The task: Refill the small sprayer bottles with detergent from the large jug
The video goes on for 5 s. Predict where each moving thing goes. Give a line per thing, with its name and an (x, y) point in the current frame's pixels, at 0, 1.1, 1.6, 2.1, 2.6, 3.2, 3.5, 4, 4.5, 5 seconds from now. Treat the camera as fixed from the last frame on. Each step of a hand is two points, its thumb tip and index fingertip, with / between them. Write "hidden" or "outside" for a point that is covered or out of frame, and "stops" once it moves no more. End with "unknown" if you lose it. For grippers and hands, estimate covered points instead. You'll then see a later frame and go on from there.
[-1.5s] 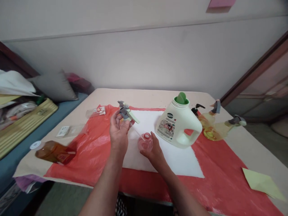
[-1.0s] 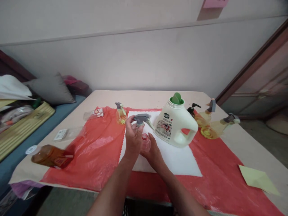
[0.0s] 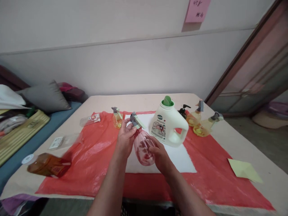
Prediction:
clear pink spray bottle: (144, 148) (142, 147) (141, 146) (141, 149) (141, 155) (145, 158) (147, 155) (141, 144) (139, 147) (139, 143)
grey and green trigger spray head: (135, 120) (127, 124) (126, 124) (124, 125) (124, 124) (126, 125) (127, 124) (120, 123) (120, 122) (117, 123)
left hand: (138, 126)/(132, 119) (135, 127)/(131, 122) (136, 127)/(130, 121) (134, 128)/(130, 121) (131, 127)/(131, 121) (133, 127)/(133, 121) (135, 129)/(134, 124) (131, 125)/(125, 123) (131, 125)/(128, 122) (128, 124)/(124, 121)
right hand: (148, 148)/(144, 138) (144, 155)/(147, 137) (143, 156)/(147, 136) (142, 157)/(146, 138) (146, 158)/(143, 142) (156, 148)/(138, 152) (156, 146)/(137, 152) (149, 145)/(150, 136) (153, 139)/(136, 146) (154, 139)/(137, 147)

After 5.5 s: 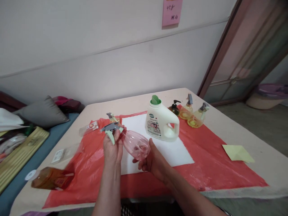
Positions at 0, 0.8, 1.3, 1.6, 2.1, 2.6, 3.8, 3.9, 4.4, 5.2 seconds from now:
clear pink spray bottle: (136, 145) (133, 144) (145, 146) (200, 125) (207, 134) (205, 131) stops
grey and green trigger spray head: (111, 127) (110, 129) (136, 128) (247, 100) (215, 121) stops
ribbed yellow spray bottle: (114, 120) (114, 120) (114, 120) (114, 120) (114, 120) (114, 120) (139, 150) (141, 152) (140, 155) (138, 152)
grey and green trigger spray head: (110, 115) (110, 115) (110, 115) (110, 115) (110, 115) (110, 115) (127, 125) (127, 123) (123, 126) (123, 128)
left hand: (120, 128)/(117, 126) (119, 128)/(115, 126) (141, 133)/(129, 121) (130, 129)/(126, 123) (108, 129)/(106, 128) (112, 128)/(108, 127) (119, 128)/(123, 132) (113, 128)/(124, 130) (133, 129)/(136, 131) (132, 131)/(134, 132)
right hand: (148, 137)/(134, 149) (142, 143)/(138, 140) (142, 158)/(145, 133) (199, 128)/(208, 117) (199, 128)/(213, 125) (215, 127)/(244, 120) (142, 162)/(140, 136) (144, 159)/(137, 142) (139, 157)/(137, 146) (139, 157)/(136, 142)

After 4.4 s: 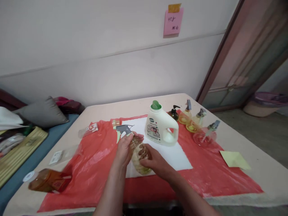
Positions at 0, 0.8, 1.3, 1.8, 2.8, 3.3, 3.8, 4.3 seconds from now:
ribbed yellow spray bottle: (141, 159) (139, 156) (139, 153) (138, 148) (134, 147) stops
grey and green trigger spray head: (124, 130) (124, 131) (96, 134) (116, 132) (123, 139) stops
large white detergent jug with green spout: (160, 126) (160, 126) (160, 126) (160, 126) (166, 127) (188, 142) stops
left hand: (134, 133)/(137, 135) (133, 134)/(134, 136) (99, 128)/(106, 131) (122, 135)/(119, 136) (155, 137)/(143, 127) (146, 131)/(151, 128) (149, 136)/(157, 134) (148, 136)/(156, 134)
right hand: (139, 161)/(138, 149) (139, 161)/(136, 146) (142, 164)/(142, 147) (138, 156)/(139, 139) (159, 132)/(166, 125) (168, 144)/(176, 130) (170, 144)/(172, 132) (166, 143)/(169, 131)

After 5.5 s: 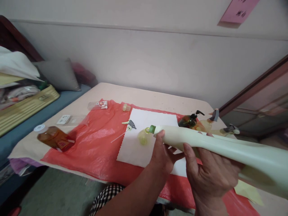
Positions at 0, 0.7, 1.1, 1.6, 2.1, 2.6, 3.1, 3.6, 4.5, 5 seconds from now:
large white detergent jug with green spout: (220, 152) (219, 149) (217, 147) (217, 146) stops

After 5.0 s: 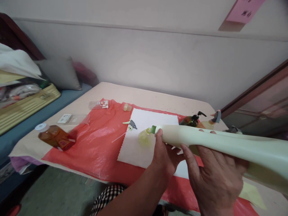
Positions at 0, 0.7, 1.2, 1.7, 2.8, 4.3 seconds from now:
left hand: (161, 129)/(176, 131) (161, 129)/(176, 131) (161, 129)/(176, 131) (160, 128)/(176, 129) (160, 129)/(178, 129) (159, 128)/(179, 126)
right hand: (183, 145)/(195, 136) (182, 145)/(193, 138) (182, 144)/(193, 139) (181, 145)/(192, 139) (180, 147)/(190, 144) (176, 148)/(185, 143)

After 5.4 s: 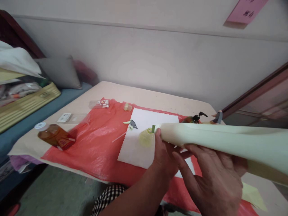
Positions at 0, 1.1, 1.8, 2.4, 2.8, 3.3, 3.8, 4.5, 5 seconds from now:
right hand: (176, 150)/(185, 142) (177, 151)/(181, 142) (175, 152)/(179, 145) (174, 151)/(177, 145) stops

